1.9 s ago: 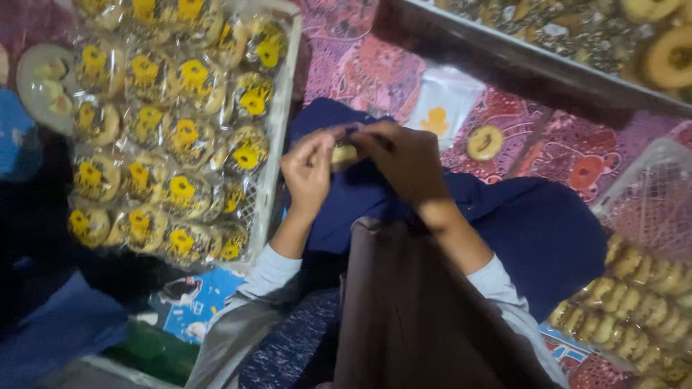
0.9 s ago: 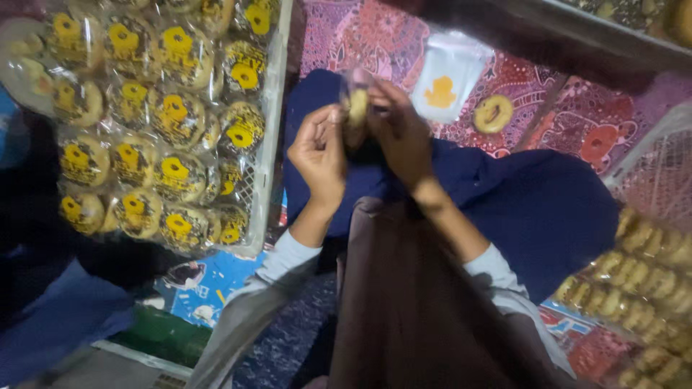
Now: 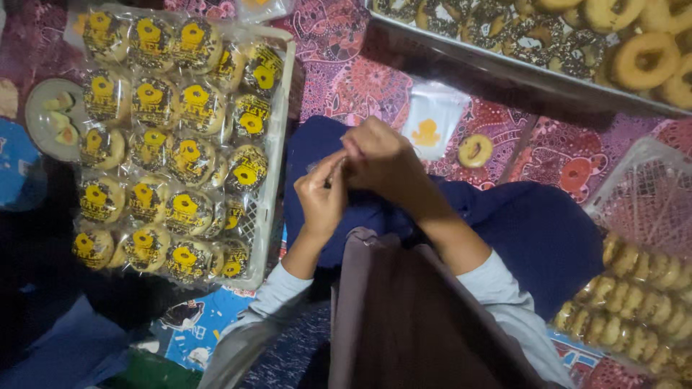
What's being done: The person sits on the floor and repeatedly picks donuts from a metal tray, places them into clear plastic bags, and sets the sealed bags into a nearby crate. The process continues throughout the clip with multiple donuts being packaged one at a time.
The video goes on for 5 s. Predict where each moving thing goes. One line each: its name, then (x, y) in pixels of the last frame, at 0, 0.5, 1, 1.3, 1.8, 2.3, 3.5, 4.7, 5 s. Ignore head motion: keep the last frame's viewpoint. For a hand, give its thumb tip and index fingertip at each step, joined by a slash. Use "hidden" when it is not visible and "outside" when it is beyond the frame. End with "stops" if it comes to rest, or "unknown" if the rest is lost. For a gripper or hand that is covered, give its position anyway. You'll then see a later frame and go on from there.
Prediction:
bagged sprinkled donut: (326, 159) (316, 168) (339, 187) (334, 142) (359, 176) (354, 180) (330, 193) (350, 207) (355, 208)
left hand: (338, 162)/(342, 152) (308, 165)/(293, 149) (308, 160)/(322, 158) (304, 154)/(308, 156) (337, 164)/(339, 159) (334, 178)/(320, 168) (317, 197)/(308, 172) (334, 172)/(333, 169) (339, 184)/(340, 172)
right hand: (362, 144)/(365, 138) (347, 164)/(339, 150) (358, 155)/(345, 157) (362, 136)/(359, 142) (362, 134)/(367, 147) (360, 143)/(368, 159) (373, 152)/(373, 138) (351, 178)/(353, 169) (375, 158)/(378, 160)

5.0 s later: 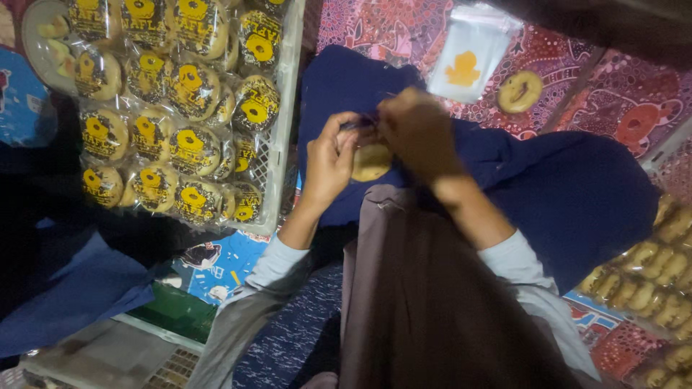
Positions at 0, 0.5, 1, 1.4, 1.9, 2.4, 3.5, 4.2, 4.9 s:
bagged sprinkled donut: (370, 161) (364, 160) (354, 155) (364, 147) (356, 155) (359, 153) (365, 169) (442, 92) (540, 84)
clear plastic bag with yellow logo: (470, 55) (470, 55) (470, 55) (470, 55) (470, 55) (470, 55) (470, 55) (470, 55) (502, 44)
left hand: (353, 133)/(355, 119) (353, 131)/(358, 120) (320, 120)/(332, 110) (333, 135)/(336, 117) (343, 158)/(338, 133) (338, 144)/(335, 140) (342, 136)/(346, 135) (415, 102)/(413, 98) (492, 40)/(498, 28)
right hand: (396, 103)/(399, 106) (364, 130)/(369, 127) (405, 110)/(408, 94) (355, 151)/(362, 118) (350, 174)/(360, 124) (351, 170)/(361, 123) (382, 130)/(374, 134) (451, 92)/(456, 80) (512, 30)/(527, 20)

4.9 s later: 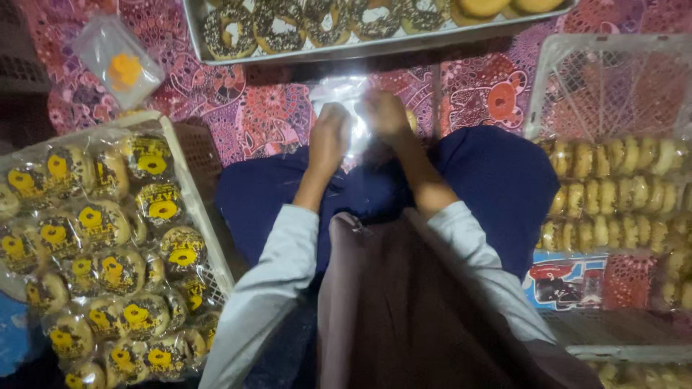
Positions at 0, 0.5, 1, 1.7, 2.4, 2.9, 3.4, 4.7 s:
chocolate sprinkled donut: (424, 11) (424, 11) (424, 11) (349, 144) (321, 161) (315, 158) (291, 167) hidden
clear plastic bag with yellow logo: (353, 121) (364, 150) (332, 104) (310, 97) (292, 126) (305, 148) (291, 163) hidden
left hand: (343, 121)/(342, 112) (352, 130)/(348, 119) (318, 87)/(304, 77) (264, 103)/(294, 73) (287, 151)/(325, 122) (329, 198)/(326, 194) (336, 227)/(284, 196) (249, 246)/(247, 232)
right hand: (353, 108)/(361, 95) (369, 138)/(366, 116) (415, 45)/(421, 41) (356, 176)/(372, 125) (337, 180)/(337, 141) (336, 175)/(335, 136) (314, 190)/(308, 151) (259, 268)/(233, 259)

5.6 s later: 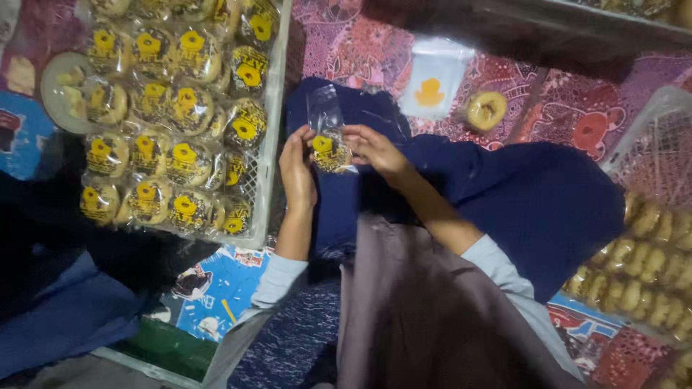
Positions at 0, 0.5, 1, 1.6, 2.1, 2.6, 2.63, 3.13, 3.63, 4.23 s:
bagged sprinkled donut: (487, 109) (487, 109) (487, 109) (493, 71) (463, 66) (520, 113) (521, 116) outside outside outside
bagged donut: hidden hidden hidden (512, 82) (487, 86) (536, 129) (538, 130) outside outside outside
chocolate sprinkled donut: (330, 152) (317, 104) (453, 108) (513, 59) (470, 55) (535, 102) (537, 105) (691, 160) (682, 124) (682, 124)
clear plastic bag with yellow logo: (327, 132) (319, 102) (449, 108) (510, 61) (470, 55) (535, 102) (537, 105) (691, 160) (682, 124) (682, 124)
clear plastic bag with yellow logo: (434, 80) (434, 80) (434, 80) (434, 80) (434, 80) (434, 80) (434, 80) (448, 63) (476, 26) (487, 34)
left hand: (294, 137)/(305, 127) (293, 121)/(299, 127) (415, 114)/(409, 116) (474, 59)/(470, 63) (428, 62)/(441, 50) (489, 96)/(492, 85) (494, 98)/(496, 86) (445, 72)/(441, 57) (457, 36)/(458, 36) (456, 27)/(457, 15)
right hand: (355, 142)/(344, 134) (346, 108)/(345, 109) (441, 102)/(450, 87) (506, 54)/(502, 53) (476, 56)/(466, 67) (519, 106)/(520, 86) (517, 115)/(520, 93) (639, 166)/(680, 158) (532, 58)/(567, 39) (473, 43)/(473, 28)

